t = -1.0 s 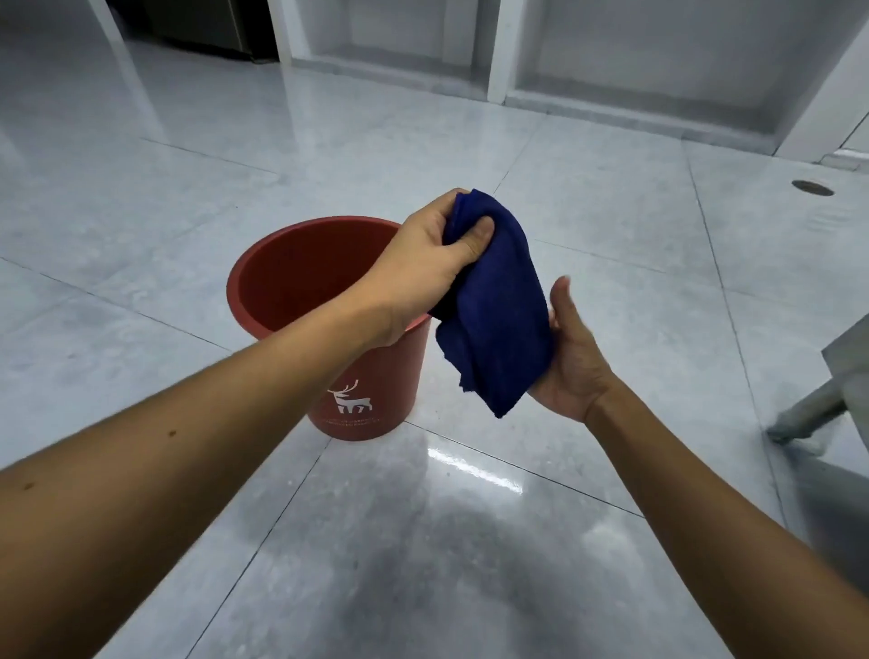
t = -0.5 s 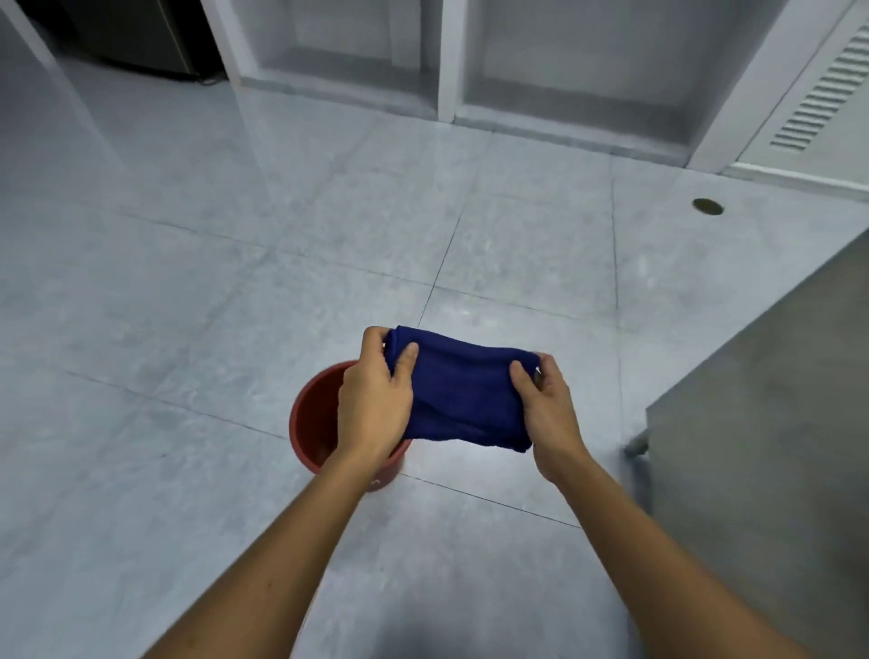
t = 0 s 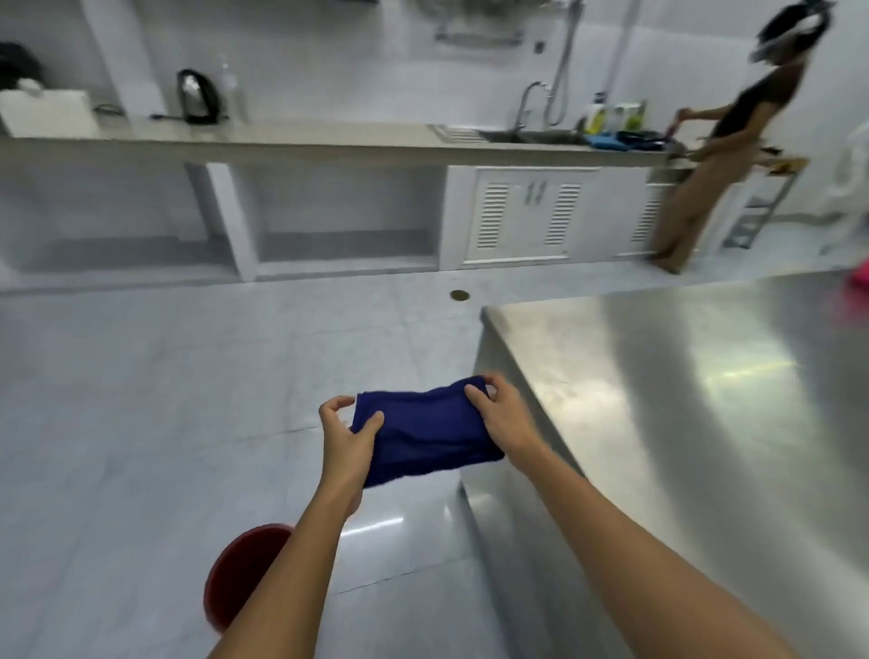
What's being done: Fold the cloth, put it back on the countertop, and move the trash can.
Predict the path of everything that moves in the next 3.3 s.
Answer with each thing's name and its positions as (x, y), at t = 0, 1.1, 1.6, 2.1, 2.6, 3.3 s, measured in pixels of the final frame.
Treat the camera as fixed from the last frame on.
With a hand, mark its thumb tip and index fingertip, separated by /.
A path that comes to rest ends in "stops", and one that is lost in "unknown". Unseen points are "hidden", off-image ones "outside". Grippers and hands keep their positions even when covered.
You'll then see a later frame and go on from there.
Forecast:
dark blue cloth: (428, 432) (704, 548) (691, 513) stops
red plastic trash can: (248, 577) (248, 577) (248, 577) (248, 577) (274, 600) outside
left hand: (378, 409)/(358, 397) (685, 530)/(672, 487) (345, 496)/(324, 465) (227, 574)/(214, 542) (221, 619)/(227, 569) outside
right hand: (468, 384)/(469, 380) (763, 558)/(775, 526) (450, 461)/(451, 427) (294, 538)/(300, 507) (313, 600)/(321, 549) outside

